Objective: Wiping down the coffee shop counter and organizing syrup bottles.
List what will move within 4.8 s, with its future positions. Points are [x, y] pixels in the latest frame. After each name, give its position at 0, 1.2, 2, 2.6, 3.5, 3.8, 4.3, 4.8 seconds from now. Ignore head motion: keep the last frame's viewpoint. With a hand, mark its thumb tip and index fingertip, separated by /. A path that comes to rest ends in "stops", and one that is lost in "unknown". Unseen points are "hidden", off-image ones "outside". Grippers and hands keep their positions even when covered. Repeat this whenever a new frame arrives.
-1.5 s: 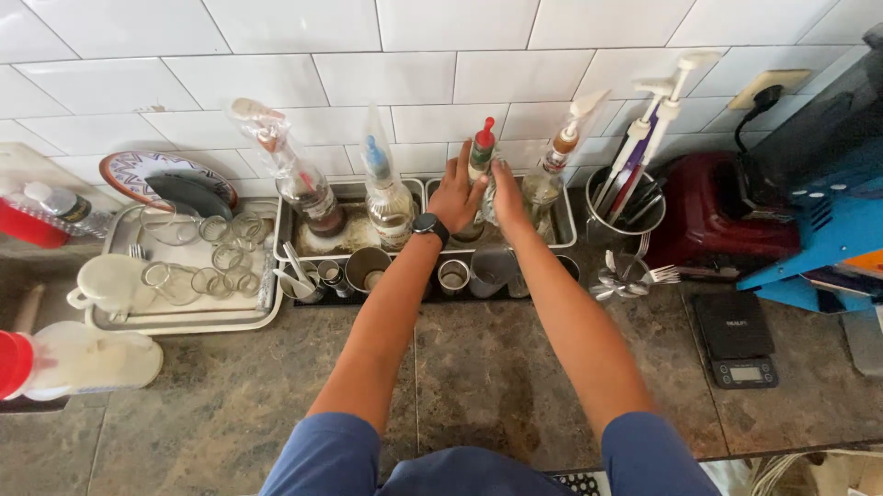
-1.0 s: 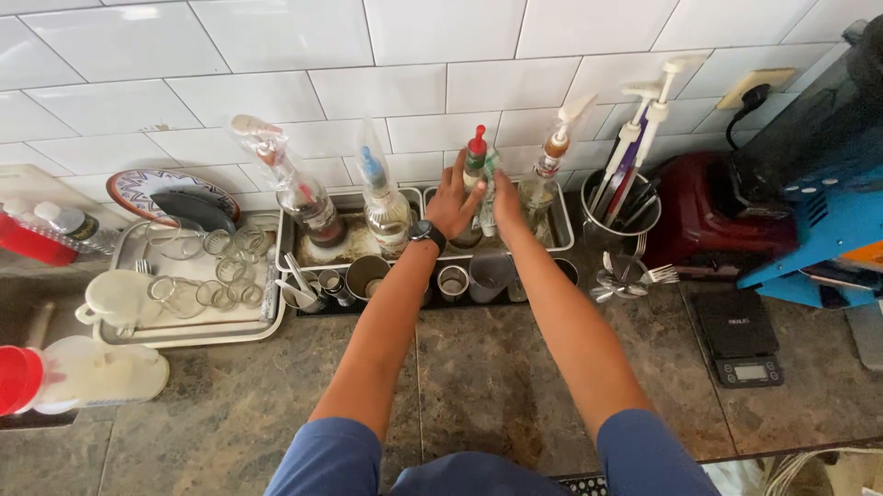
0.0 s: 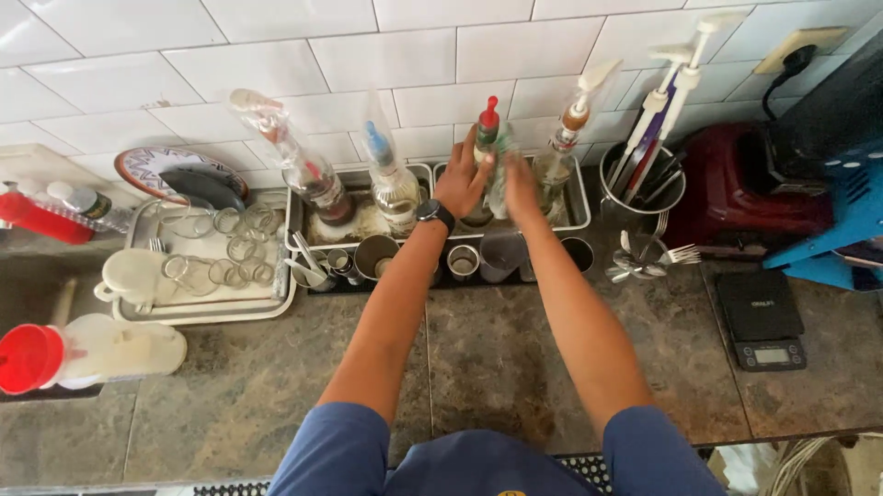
green and white checked cloth: [499, 176] [508, 209] [427, 193] [461, 159] [466, 169] stops
left hand: [488, 156]/[473, 126] [478, 169]/[459, 143] [437, 198]/[419, 198] [452, 118]/[454, 124] [444, 145]/[473, 139] [450, 162]/[457, 164] [448, 148]/[468, 139] [472, 180]/[463, 148]
right hand: [508, 151]/[511, 144] [493, 190]/[509, 180] [487, 187]/[499, 157] [474, 175]/[492, 157] [474, 184]/[490, 161] [470, 183]/[489, 164] [472, 182]/[487, 163] [477, 179]/[492, 155]

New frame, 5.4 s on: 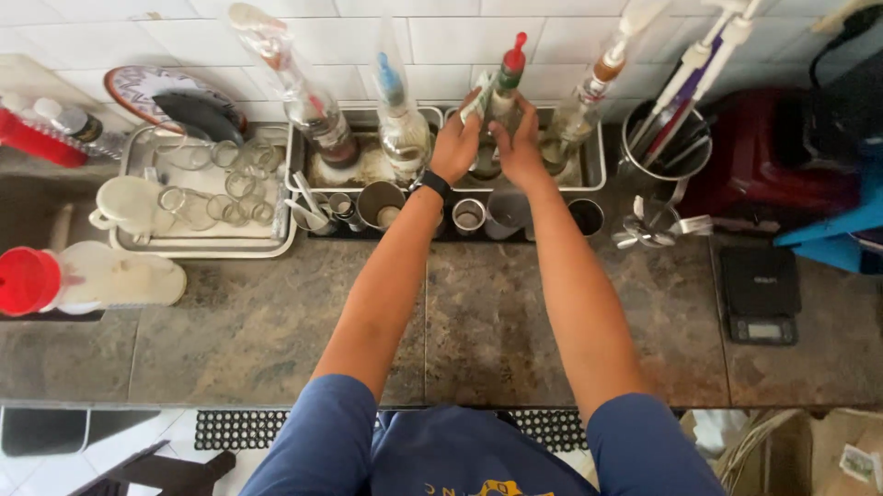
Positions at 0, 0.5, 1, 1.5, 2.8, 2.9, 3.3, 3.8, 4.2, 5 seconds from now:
green and white checked cloth: [477, 102] [468, 97] [472, 104] [454, 134] [516, 258] [523, 266] [559, 285] [658, 254] [644, 274] [641, 274]
glass syrup bottle with white pump: [574, 118] [574, 118] [574, 118] [574, 118] [574, 118] [574, 118] [574, 118] [572, 124] [595, 121] [606, 112]
left hand: [474, 115]/[480, 88] [461, 102]/[467, 108] [470, 85]/[464, 91] [444, 120]/[447, 119] [491, 250]/[490, 243] [495, 253]/[494, 245] [546, 259]/[556, 236] [603, 102]/[560, 87] [628, 86]/[590, 73] [624, 27]/[624, 3]
right hand: [492, 123]/[516, 95] [480, 113]/[504, 92] [481, 123]/[503, 103] [482, 124]/[504, 104] [550, 252]/[561, 250] [558, 269]/[568, 264] [567, 279]/[578, 255] [678, 263]/[692, 259] [671, 285]/[683, 286] [672, 282]/[675, 280]

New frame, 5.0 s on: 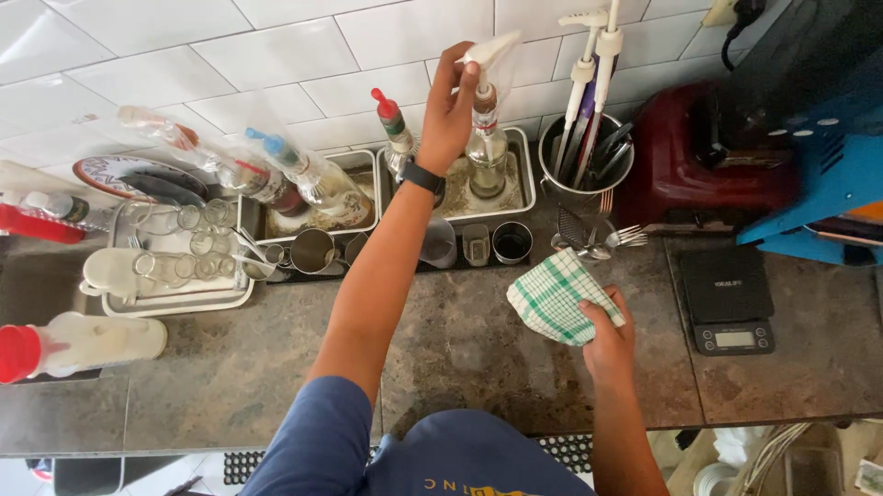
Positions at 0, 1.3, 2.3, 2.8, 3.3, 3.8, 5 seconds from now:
green and white checked cloth: [560, 298] [551, 296] [512, 168] [503, 169] stops
glass syrup bottle with white pump: [486, 146] [480, 150] [491, 151] [491, 159] [494, 152] [493, 150] [513, 145]
left hand: [473, 69]/[475, 45] [453, 56]/[487, 36] [494, 150]/[477, 123] [498, 155]/[485, 124] [496, 159]/[475, 122] [487, 181]/[474, 124] [485, 183]/[490, 122]
right hand: [590, 305]/[595, 302] [581, 303]/[588, 300] [497, 134]/[512, 128] [496, 119]/[497, 129] [515, 124]/[506, 128] [511, 130]/[502, 138] [516, 136]/[526, 151]

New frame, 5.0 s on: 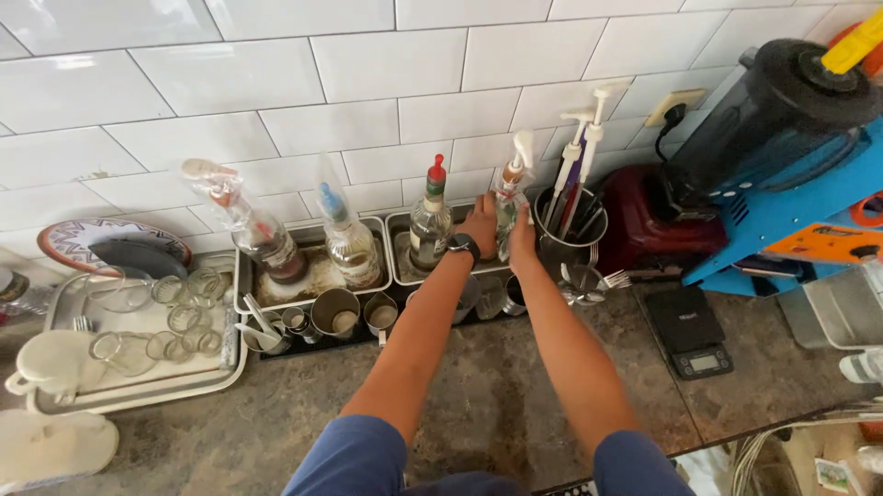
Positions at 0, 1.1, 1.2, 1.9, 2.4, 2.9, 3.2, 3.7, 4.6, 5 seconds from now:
right hand: [524, 198]/[522, 212] [519, 189]/[514, 205] [519, 195]/[512, 213] [516, 184]/[520, 202] [518, 190]/[518, 209] [523, 205]/[517, 218] [513, 197]/[517, 214] [505, 199]/[512, 212] [514, 196]/[508, 211] [512, 201]/[510, 209]

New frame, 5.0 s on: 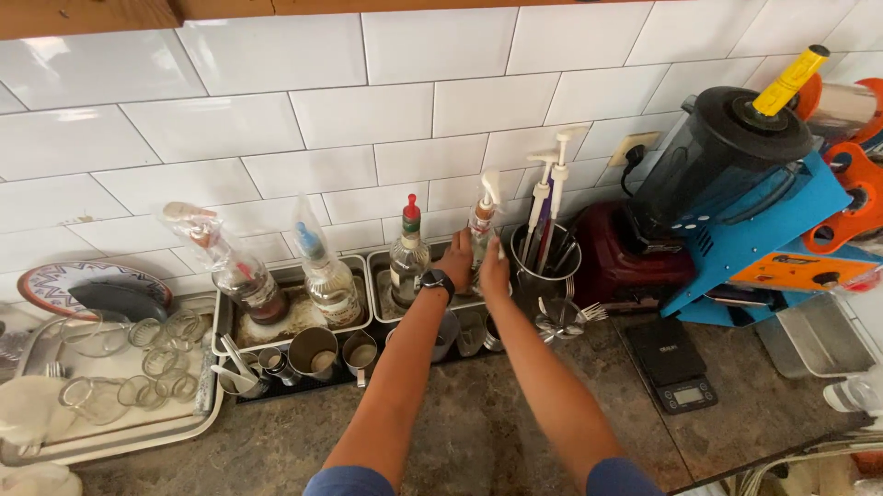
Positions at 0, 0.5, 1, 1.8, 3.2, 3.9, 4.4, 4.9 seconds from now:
green and white checked cloth: [486, 256] [490, 262] [492, 270] [457, 242] [466, 233] [461, 237] [456, 234] [467, 296]
glass syrup bottle with white pump: [479, 241] [478, 240] [475, 244] [482, 235] [472, 243] [464, 241] [465, 227] [465, 247]
left hand: [464, 273]/[465, 225] [467, 275]/[464, 229] [467, 275]/[459, 228] [455, 254]/[451, 235] [470, 236]/[458, 217] [466, 252]/[451, 221] [466, 251]/[445, 229] [465, 312]/[458, 272]
right hand: [491, 235]/[490, 243] [488, 248]/[495, 240] [494, 254]/[494, 257] [521, 231]/[516, 232] [473, 252]/[480, 224] [467, 253]/[472, 225] [468, 244]/[471, 215] [488, 236]/[498, 223]

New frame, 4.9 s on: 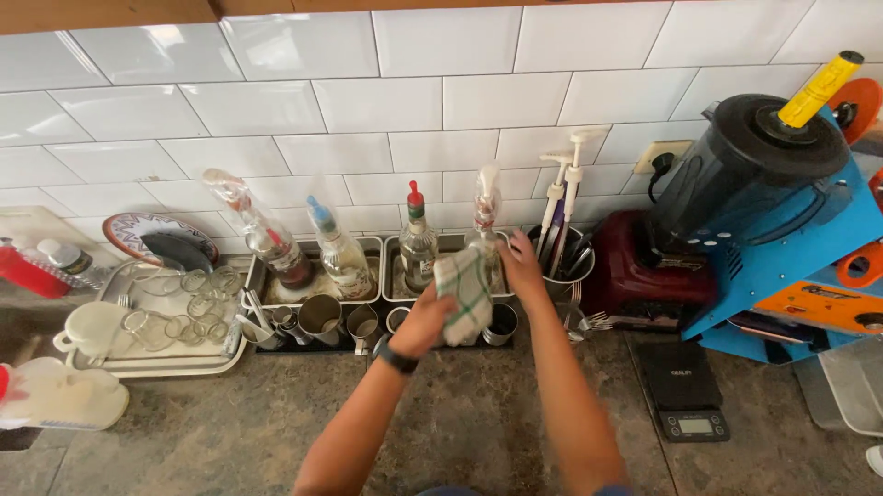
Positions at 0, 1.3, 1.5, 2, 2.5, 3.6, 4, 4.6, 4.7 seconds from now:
green and white checked cloth: [464, 293] [500, 463] [485, 475] outside outside [456, 415] [470, 413] [467, 421] [466, 420]
left hand: [458, 308]/[460, 269] outside outside outside outside/[342, 495] [340, 294]/[321, 271] [369, 260]/[343, 231] [349, 249]/[332, 228] [350, 250]/[333, 229]
right hand: [494, 238]/[512, 226] [518, 461]/[510, 451] [501, 473]/[493, 464] outside/[426, 493] outside [469, 415]/[458, 412] [491, 407]/[472, 417] [485, 420]/[470, 420] [484, 419]/[469, 416]

